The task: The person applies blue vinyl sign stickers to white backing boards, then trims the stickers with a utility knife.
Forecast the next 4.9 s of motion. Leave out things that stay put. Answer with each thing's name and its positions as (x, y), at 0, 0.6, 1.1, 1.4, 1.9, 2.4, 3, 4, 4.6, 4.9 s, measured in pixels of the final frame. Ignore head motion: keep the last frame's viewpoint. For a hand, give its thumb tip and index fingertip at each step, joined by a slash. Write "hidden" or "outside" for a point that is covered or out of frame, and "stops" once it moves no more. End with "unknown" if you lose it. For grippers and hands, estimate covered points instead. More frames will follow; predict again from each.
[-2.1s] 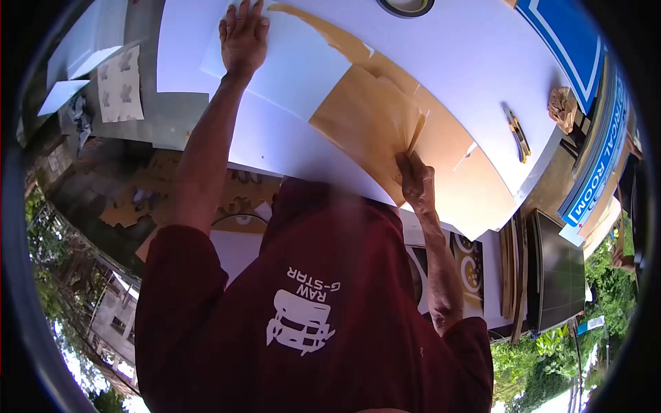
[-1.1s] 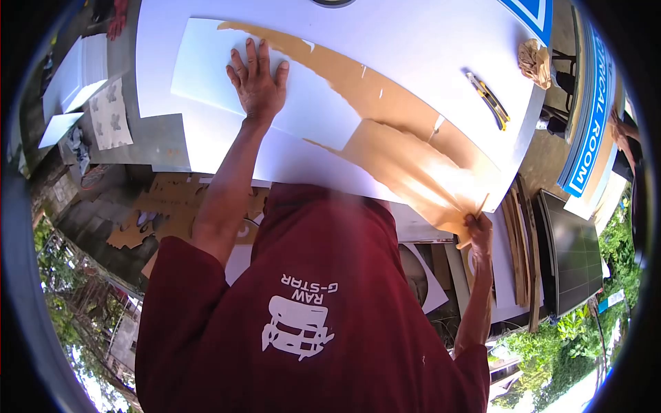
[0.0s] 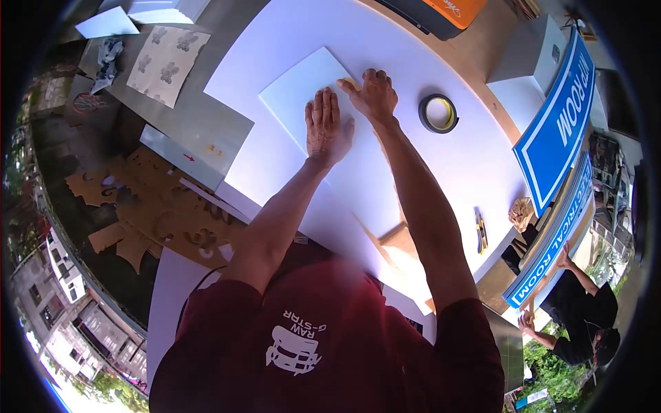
brown backing paper sheet: (401, 253) (401, 253) (401, 253) (401, 253) (401, 253) (409, 248) (416, 257) (376, 257) stops
left hand: (352, 119)/(333, 94) (352, 120)/(331, 94) (351, 119)/(345, 96) (350, 120)/(345, 96) (354, 119)/(350, 97) (354, 120)/(352, 98) (356, 119)/(355, 97) (353, 120)/(350, 98) stops
right hand: (340, 84)/(365, 81) (350, 79)/(358, 77) (350, 80)/(356, 78) (364, 87)/(373, 91) (358, 89)/(368, 94) (429, 218)/(429, 228) (421, 268)/(427, 263) (377, 127)/(391, 121) (394, 140)/(395, 131) (383, 142)/(377, 137)

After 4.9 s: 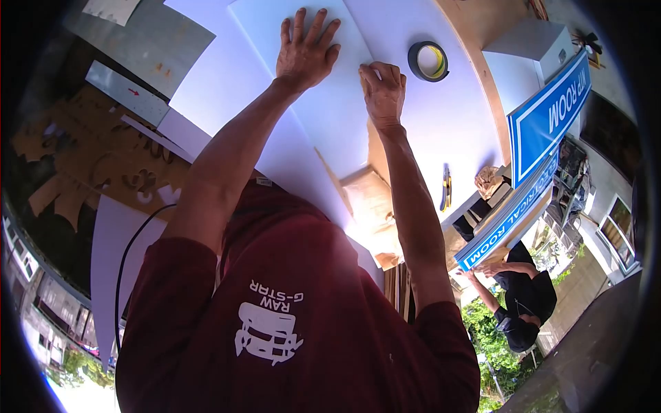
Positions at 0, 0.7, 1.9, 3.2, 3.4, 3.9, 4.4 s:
left hand: (335, 44)/(336, 19) (332, 43)/(334, 19) (340, 65)/(341, 42) stops
right hand: (365, 76)/(360, 69) (399, 231)/(396, 224) (364, 90)/(386, 83) (382, 90)/(392, 92) (374, 88)/(389, 92) (372, 91)/(389, 92) (378, 90)/(389, 93)

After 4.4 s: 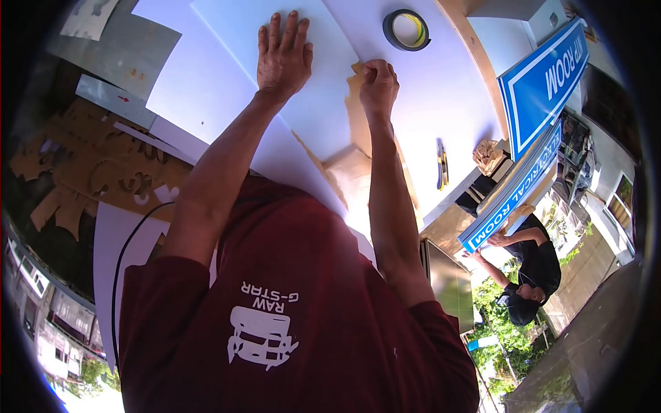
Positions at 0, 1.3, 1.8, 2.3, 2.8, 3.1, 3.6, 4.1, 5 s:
left hand: (308, 43)/(306, 19) (309, 43)/(306, 19) (309, 44)/(309, 21) (340, 67)/(351, 51) (342, 68)/(352, 51) (342, 66)/(354, 51) (335, 64)/(340, 43) (332, 62)/(340, 42) (333, 59)/(342, 41)
right hand: (354, 65)/(366, 67) (356, 75)/(363, 70) (364, 76)/(369, 82) (372, 89)/(372, 99) (391, 212)/(390, 217) (372, 203)/(373, 203) (363, 148)/(386, 130) (343, 80)/(373, 77) (356, 77)/(372, 77)

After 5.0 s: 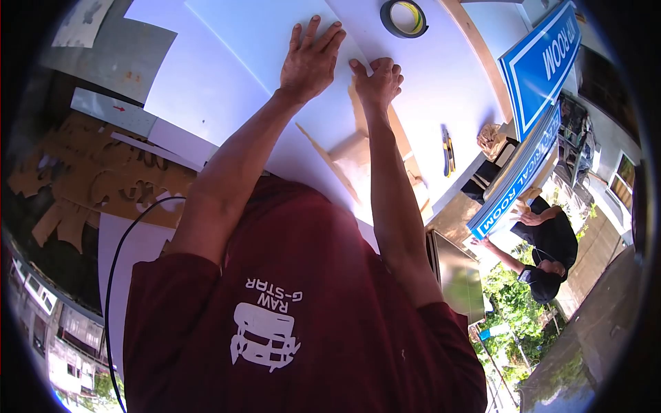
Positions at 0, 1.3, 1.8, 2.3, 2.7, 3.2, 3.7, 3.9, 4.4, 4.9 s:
brown backing paper sheet: (355, 167) (366, 174) (372, 170) (367, 188) stops
left hand: (333, 49)/(341, 30) (332, 51)/(338, 30) (332, 51)/(339, 31) (328, 55)/(330, 31) stops
right hand: (357, 67)/(373, 65) (380, 162)/(379, 160) (386, 188)/(393, 190) (358, 144)/(361, 125) (337, 96)/(351, 70) (343, 97)/(352, 77) (358, 103)/(352, 81) (364, 112)/(353, 91) (364, 109)/(349, 91) (365, 106)/(352, 83)

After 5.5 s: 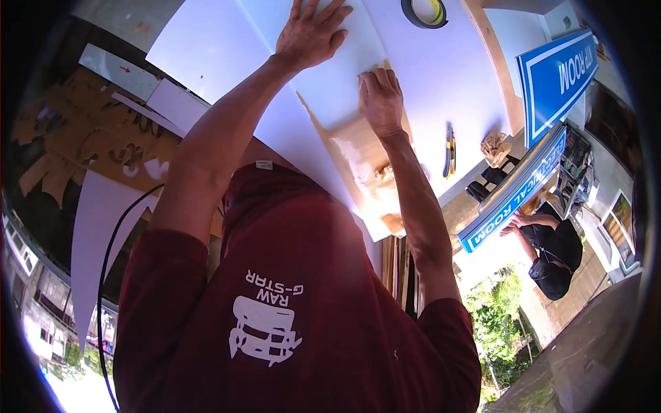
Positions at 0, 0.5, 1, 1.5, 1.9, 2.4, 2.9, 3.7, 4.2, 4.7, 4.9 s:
brown backing paper sheet: (366, 161) (366, 161) (368, 155) (373, 155) (373, 155) (373, 155) (373, 155) (396, 189) (383, 167) stops
right hand: (364, 82)/(362, 77) (364, 82)/(363, 79) (377, 161)/(380, 164) (381, 115)/(393, 109) (371, 67)/(396, 71) (369, 73)/(395, 70) (378, 85)/(374, 76) (389, 145)/(384, 146) (395, 179)/(397, 177) (396, 150)/(401, 137) (358, 135)/(370, 130)

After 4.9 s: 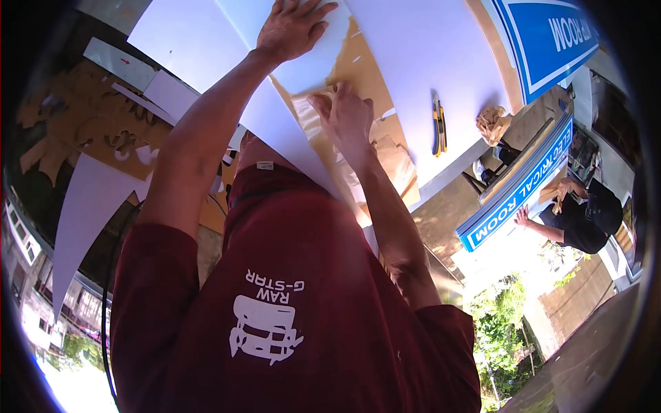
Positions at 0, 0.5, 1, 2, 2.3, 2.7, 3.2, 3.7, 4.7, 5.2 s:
brown backing paper sheet: (346, 134) (356, 166) (380, 161) (498, 125) (496, 126) (494, 127) (494, 95) stops
right hand: (320, 96)/(335, 91) (381, 181)/(416, 169) (335, 183)/(350, 156) (502, 133)/(508, 132) (490, 127)/(494, 127) (500, 128)/(498, 116) (523, 128)/(518, 126) (363, 26)/(377, 47) (345, 27)/(374, 28) (363, 39)/(358, 27)

